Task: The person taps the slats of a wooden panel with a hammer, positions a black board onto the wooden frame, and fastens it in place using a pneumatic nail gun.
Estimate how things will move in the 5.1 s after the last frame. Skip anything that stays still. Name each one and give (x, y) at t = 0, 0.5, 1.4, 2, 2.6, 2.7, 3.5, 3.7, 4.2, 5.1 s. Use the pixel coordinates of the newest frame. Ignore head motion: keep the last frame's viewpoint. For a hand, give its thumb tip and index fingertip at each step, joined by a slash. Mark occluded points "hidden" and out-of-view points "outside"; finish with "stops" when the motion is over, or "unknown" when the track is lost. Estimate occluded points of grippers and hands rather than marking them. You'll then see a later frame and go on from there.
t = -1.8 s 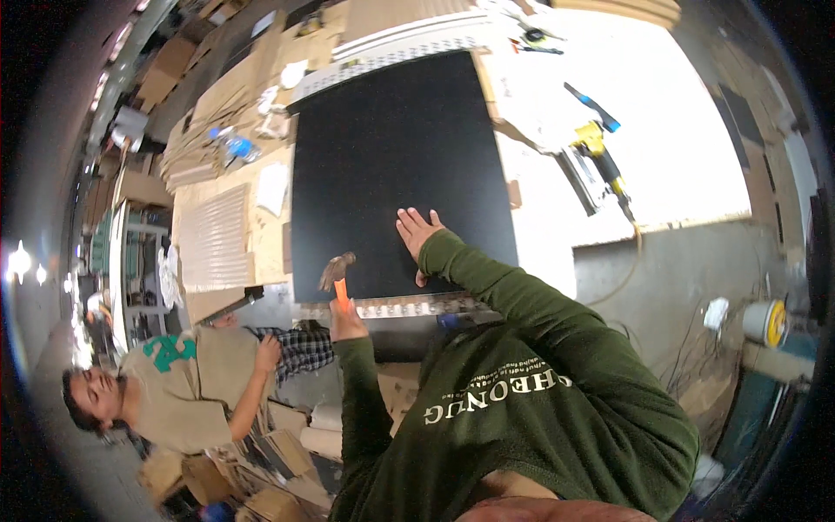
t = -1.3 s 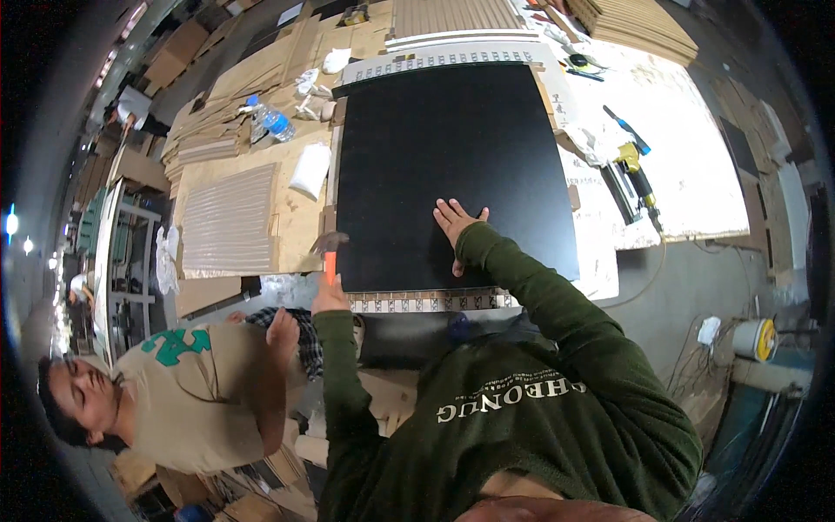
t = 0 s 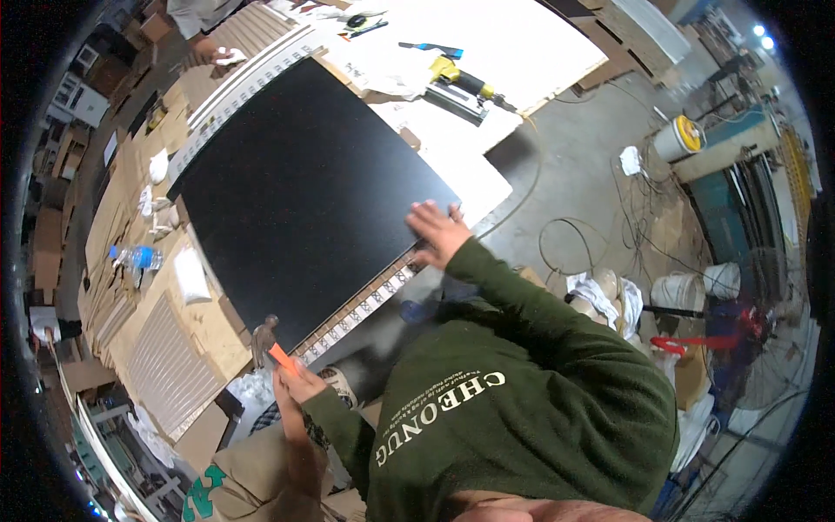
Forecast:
claw hammer with orange and black handle: (279, 355) (276, 267) (278, 253) stops
left hand: (291, 364)/(284, 363) (287, 267)/(291, 271) (411, 262)/(387, 228) (396, 272)/(387, 235) (368, 295)/(350, 259) (369, 291)/(348, 256) (374, 348)/(366, 342) (375, 346)/(367, 342) (384, 352)/(370, 345) (390, 354)/(375, 353)
right hand: (420, 256)/(413, 214) (463, 209)/(442, 196) (436, 238)/(410, 217) (426, 250)/(400, 233) (417, 257)/(392, 242) (415, 255)/(390, 242) (395, 267)/(362, 256) (385, 276)/(350, 266) (372, 279)/(334, 272) (343, 300)/(305, 291)

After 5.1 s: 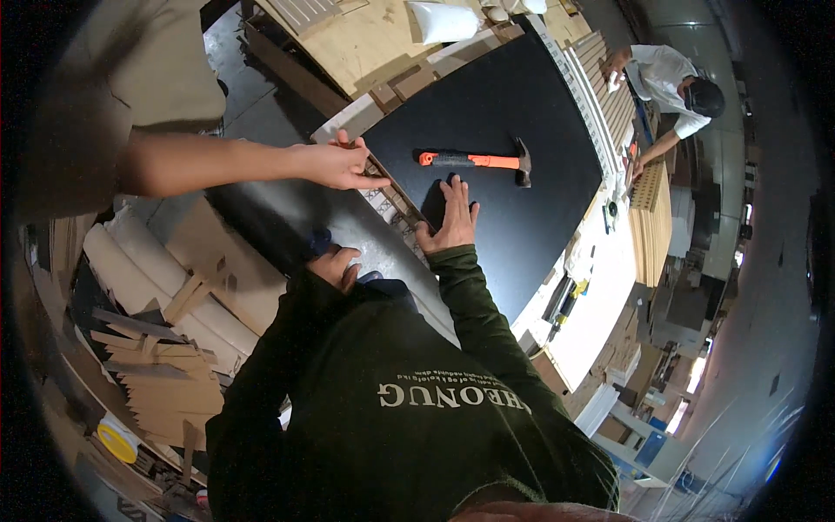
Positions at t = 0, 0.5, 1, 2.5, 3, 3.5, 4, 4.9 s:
yellow pneumatic nail gun: (561, 298) (561, 298) (561, 298) (557, 281) (592, 327) (619, 351) (619, 346) (601, 233)
left hand: (354, 268)/(354, 250) (354, 265)/(359, 249) (398, 214)/(405, 205) (460, 288)/(489, 263) (568, 346)/(579, 317) (599, 350)/(627, 339) (588, 368)/(602, 306) (601, 238)/(600, 222)
right hand: (430, 222)/(446, 181) (414, 205)/(444, 162) (446, 240)/(487, 216) (548, 299)/(556, 297) (569, 344)/(576, 342) (594, 358)/(595, 353) (593, 356)/(600, 346) (547, 240)/(548, 235)

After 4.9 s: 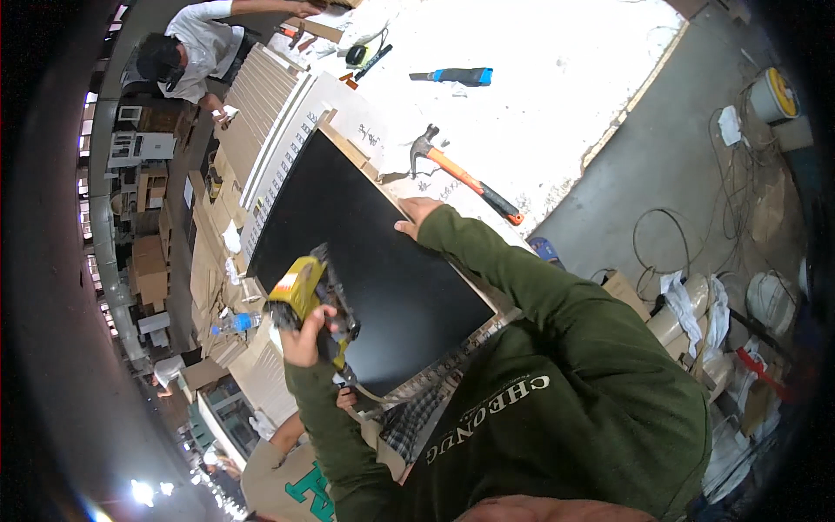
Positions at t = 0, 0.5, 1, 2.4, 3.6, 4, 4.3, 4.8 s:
yellow pneumatic nail gun: (316, 300) (357, 230) (357, 229) (386, 322) (397, 453) (322, 442) (256, 405) (257, 347)
left hand: (317, 311)/(311, 291) (356, 239)/(353, 236) (355, 239)/(354, 237) (385, 336)/(377, 329) (441, 431)/(432, 421) (363, 440)/(364, 423) (282, 400)/(280, 392) (279, 343)/(282, 344)
right hand: (401, 225)/(403, 204) (398, 231)/(397, 215) (397, 234)/(394, 217) (412, 219)/(407, 199) (507, 283)/(520, 279) (393, 311)/(378, 291) (318, 325)/(302, 319) (286, 304)/(288, 300)

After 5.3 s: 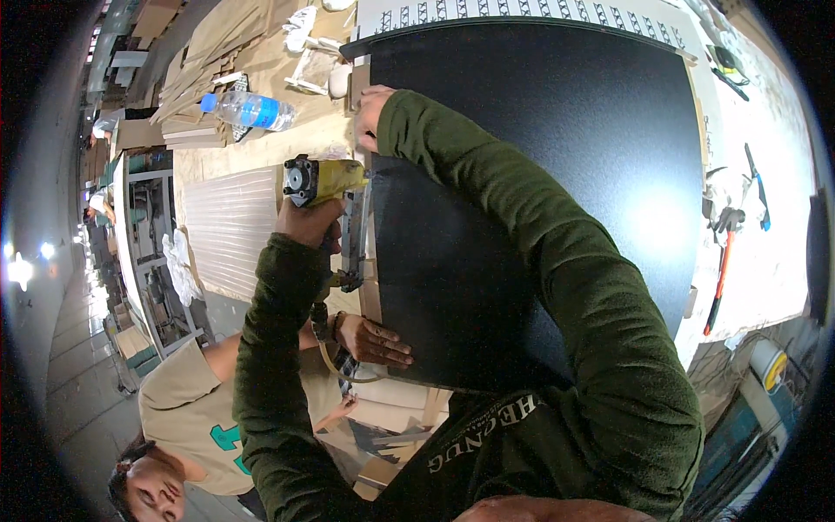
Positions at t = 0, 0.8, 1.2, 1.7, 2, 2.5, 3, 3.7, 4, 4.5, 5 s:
yellow pneumatic nail gun: (333, 197) (335, 192) (326, 364) (395, 473) (375, 401) (358, 376) (359, 362) (371, 359) (371, 358) (384, 368) (388, 367)
left hand: (342, 201)/(340, 206) (347, 195)/(341, 200) (331, 391)/(314, 356) (409, 482)/(392, 464) (385, 414)/(380, 403) (368, 382)/(363, 376) (365, 368)/(364, 363) (377, 369)/(377, 357) (377, 367)/(379, 354) (389, 381)/(392, 363) (394, 379)/(397, 359)
right hand: (369, 140)/(375, 136) (369, 136)/(373, 133) (368, 147)/(350, 114) (453, 294)/(434, 232) unknown

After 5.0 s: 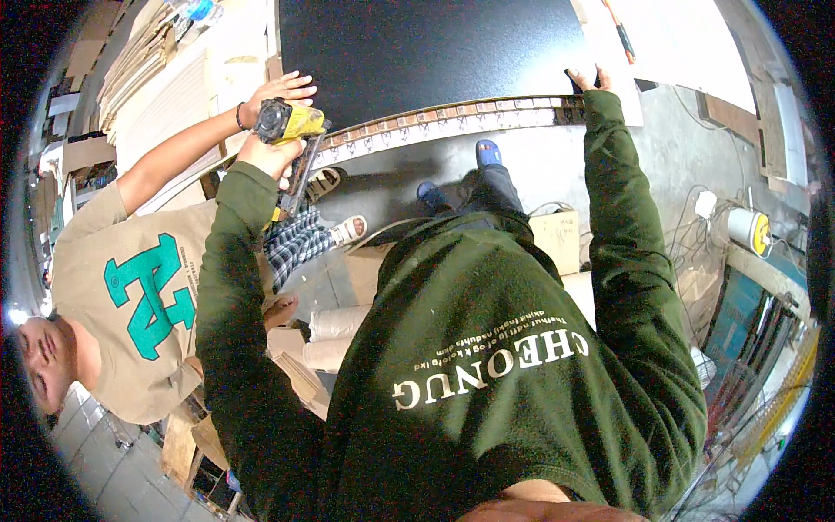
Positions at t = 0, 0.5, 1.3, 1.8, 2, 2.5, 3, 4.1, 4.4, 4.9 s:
yellow pneumatic nail gun: (294, 134) (307, 126) (335, 99) (363, 74) (365, 75) (381, 80) (386, 81) (400, 77) (414, 72) (416, 68)
left hand: (301, 145)/(304, 128) (312, 138)/(316, 119) (332, 108)/(334, 84) (365, 87)/(365, 82) (368, 88)/(369, 81) (383, 95)/(382, 85) (389, 94)/(386, 86) (404, 92)/(400, 79) (418, 87)/(413, 77) (422, 85)/(417, 69)
right hand: (569, 70)/(590, 64) (565, 67)/(586, 65) (565, 64)/(590, 63) (570, 60)/(593, 59) (573, 64)/(594, 61) (572, 65)/(590, 61) (565, 67)/(584, 62) (556, 67)/(580, 60) (554, 66)/(573, 59) (552, 65)/(569, 58)

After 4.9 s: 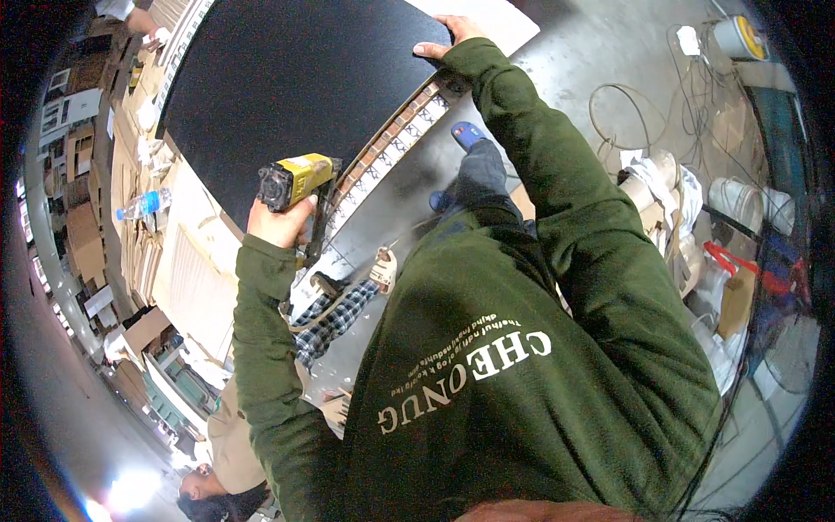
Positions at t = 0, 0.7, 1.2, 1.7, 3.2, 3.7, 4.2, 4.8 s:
yellow pneumatic nail gun: (303, 184) (312, 170) (319, 156) (318, 156) (341, 121) (352, 103) (356, 97) (368, 81)
left hand: (315, 197)/(306, 180) (322, 182)/(316, 164) (328, 168)/(322, 151) (330, 167)/(322, 148) (350, 135)/(345, 116) (362, 115)/(355, 102) (366, 111)/(360, 95) (381, 100)/(371, 89)
right hand: (418, 50)/(431, 22) (415, 53)/(433, 19) (436, 32)/(433, 20) (437, 32)/(432, 21) (436, 35)/(430, 26) stops

